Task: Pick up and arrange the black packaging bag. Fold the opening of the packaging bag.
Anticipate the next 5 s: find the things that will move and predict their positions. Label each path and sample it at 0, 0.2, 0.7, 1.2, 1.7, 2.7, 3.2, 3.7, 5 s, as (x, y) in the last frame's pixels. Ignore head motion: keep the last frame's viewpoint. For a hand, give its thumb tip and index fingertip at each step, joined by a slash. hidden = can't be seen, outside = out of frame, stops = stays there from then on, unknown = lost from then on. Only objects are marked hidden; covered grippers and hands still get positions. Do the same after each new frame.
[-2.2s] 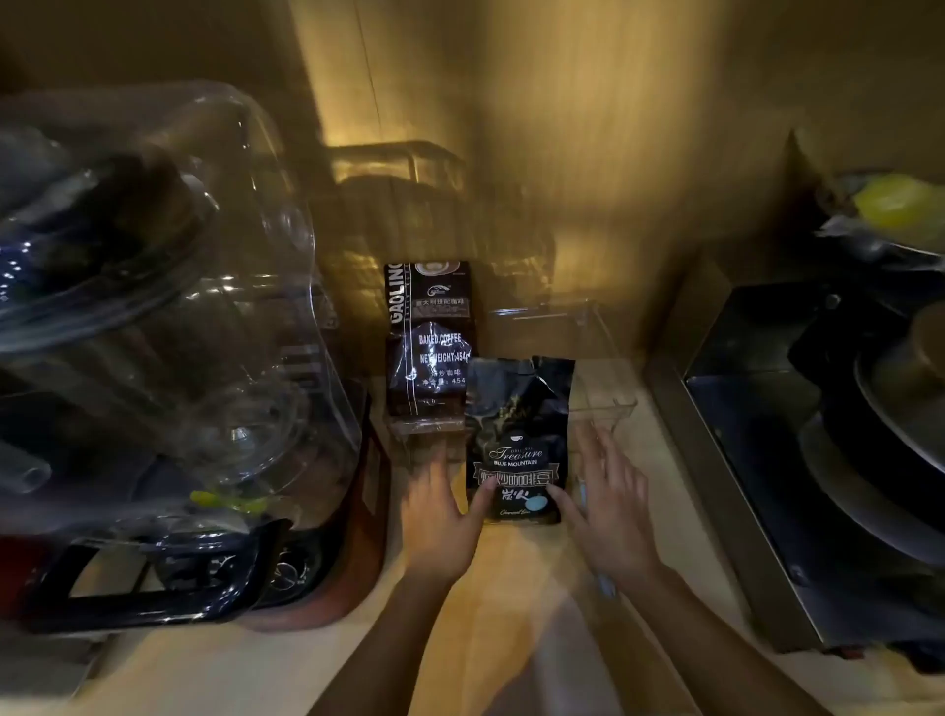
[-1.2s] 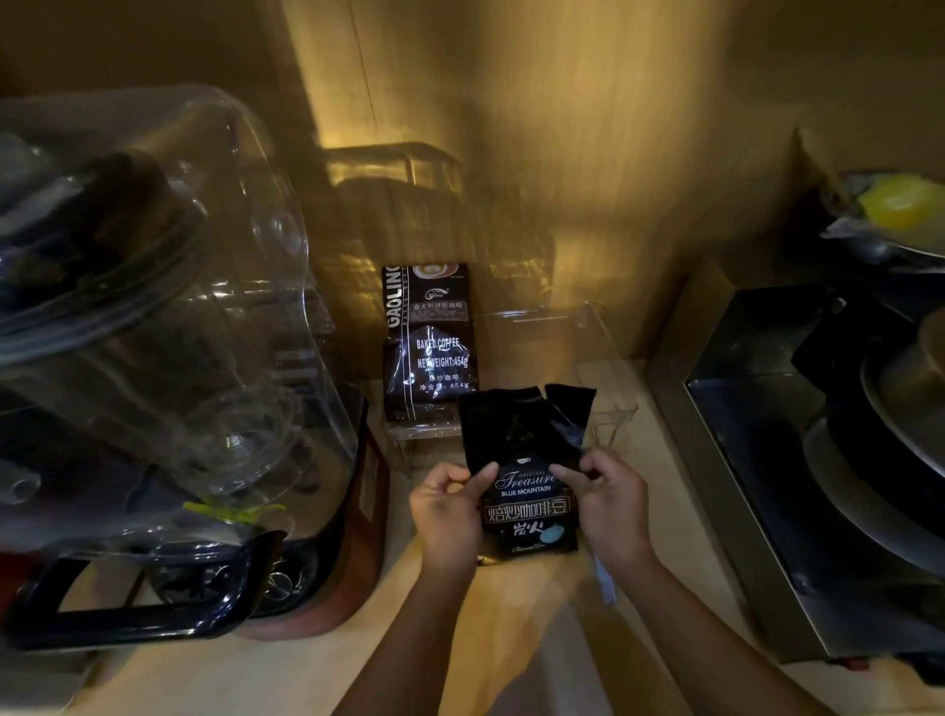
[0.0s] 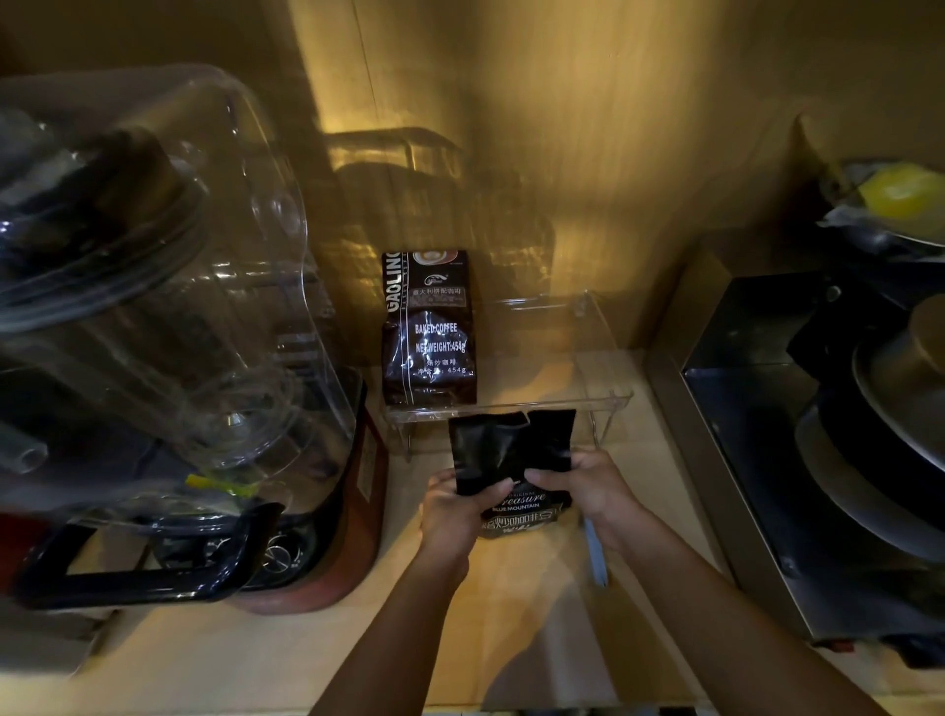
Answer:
black coffee bag: (514, 475) (511, 476) (508, 477) (506, 473) (508, 485) (520, 521) (511, 507) (523, 499) (505, 497)
left hand: (513, 487)/(482, 470) (491, 473)/(486, 473) (482, 476)/(474, 477) (471, 475)/(463, 440) (464, 474)/(467, 459) (502, 483)/(488, 505) (489, 470)/(499, 482) (493, 462)/(502, 475) (439, 460)/(441, 479)
right hand: (524, 476)/(525, 465) (526, 468)/(528, 464) (528, 468)/(527, 461) (548, 464)/(563, 435) (549, 467)/(545, 452) (518, 496)/(531, 494) (509, 473)/(506, 479) (541, 460)/(549, 466) (547, 441)/(552, 453)

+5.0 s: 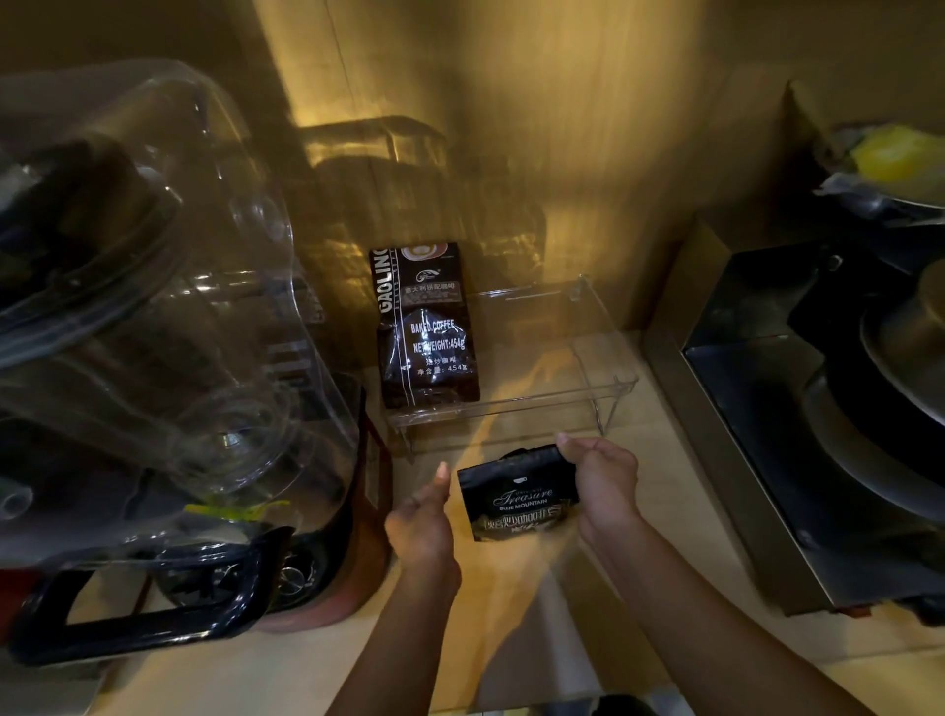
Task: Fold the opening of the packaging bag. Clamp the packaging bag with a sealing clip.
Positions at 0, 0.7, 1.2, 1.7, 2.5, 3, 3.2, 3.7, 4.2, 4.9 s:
black coffee bag: (518, 495) (526, 491) (538, 486) (538, 487) (539, 492) stops
light blue sealing clip: (602, 562) (602, 562) (602, 562) (617, 474) (651, 496) (742, 511) (727, 507) (675, 499) (637, 479) (603, 457)
left hand: (448, 463)/(451, 481) (480, 435)/(478, 437) (541, 437)/(541, 452) (522, 454)/(558, 459) (538, 430)/(547, 441) (550, 434)/(551, 441) (542, 449)/(552, 451) (527, 443)/(527, 447) (519, 450)/(528, 455) (503, 459)/(525, 464)
right hand: (556, 434)/(563, 446) (549, 432)/(553, 446) (595, 486)/(605, 495) (628, 516)/(629, 512) (607, 487)/(606, 478) (621, 487)/(620, 485) (622, 479)/(620, 474) (617, 473)/(611, 452) (591, 464)/(584, 446) (571, 466)/(566, 450)

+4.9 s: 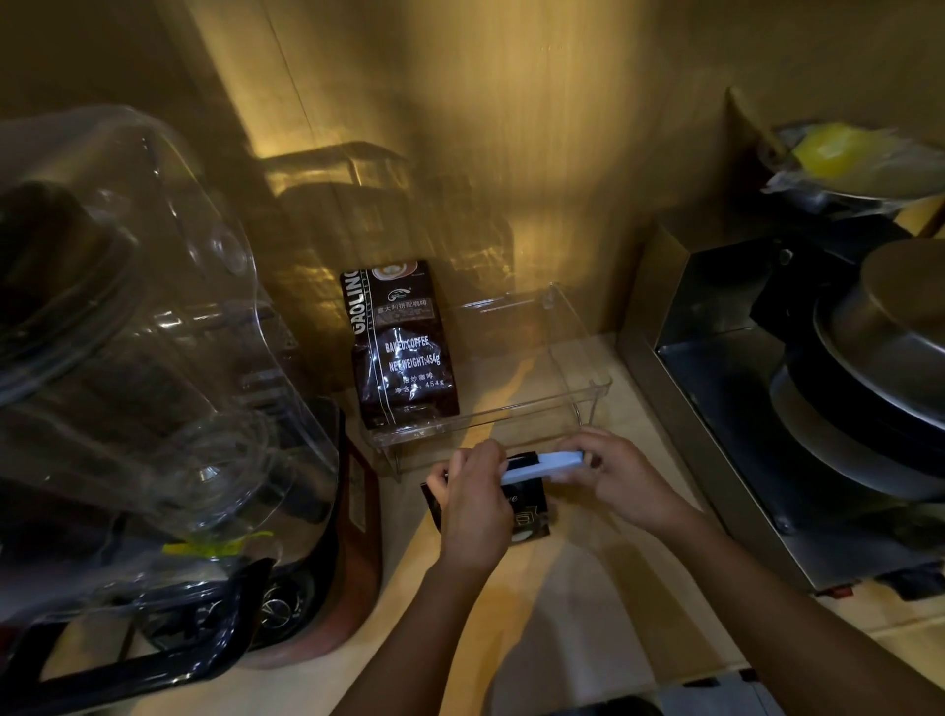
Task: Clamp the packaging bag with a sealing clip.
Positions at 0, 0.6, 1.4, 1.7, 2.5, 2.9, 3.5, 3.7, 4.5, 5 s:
left hand: (485, 471)/(506, 474) (499, 470)/(513, 471) (514, 465)/(520, 465) (515, 481)/(508, 452) (491, 497)/(482, 489) (492, 501)/(486, 488) (498, 489)/(495, 472) (501, 486)/(497, 470) (508, 487)/(505, 472) (509, 488)/(506, 462)
right hand: (552, 472)/(546, 457) (542, 472)/(541, 455) (516, 491)/(518, 467) (536, 479)/(541, 453) (541, 483)/(542, 459) (525, 485)/(522, 464) (522, 488)/(524, 478) (524, 484)/(525, 475) (541, 475)/(543, 466) (524, 475)/(507, 462)

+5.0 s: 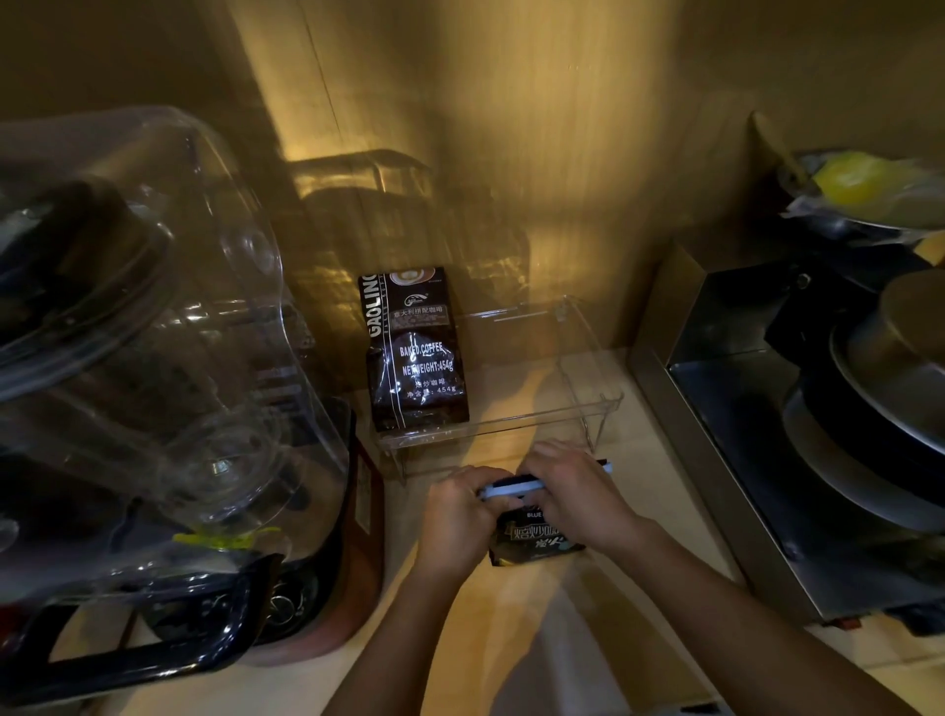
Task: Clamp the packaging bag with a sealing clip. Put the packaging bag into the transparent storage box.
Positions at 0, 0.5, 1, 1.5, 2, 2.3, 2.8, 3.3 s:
black coffee bag: (532, 526) (529, 523) (529, 522) (537, 504) (536, 480) (548, 374) (534, 342) (525, 327)
light blue sealing clip: (529, 484) (530, 483) (528, 484) (529, 463) (525, 427) (538, 309) (524, 292) (512, 270)
left hand: (516, 498)/(515, 472) (499, 489)/(493, 473) (499, 490)/(496, 483) (503, 486)/(490, 476) (493, 463)/(471, 479) (505, 358)/(479, 373) (500, 324)/(493, 327) (521, 350)/(486, 339)
right hand: (531, 485)/(515, 472) (520, 484)/(513, 469) (519, 490)/(514, 457) (569, 482)/(587, 476) (576, 451)/(600, 464) (599, 333)/(616, 344) (574, 317)/(587, 331) (548, 368)/(572, 328)

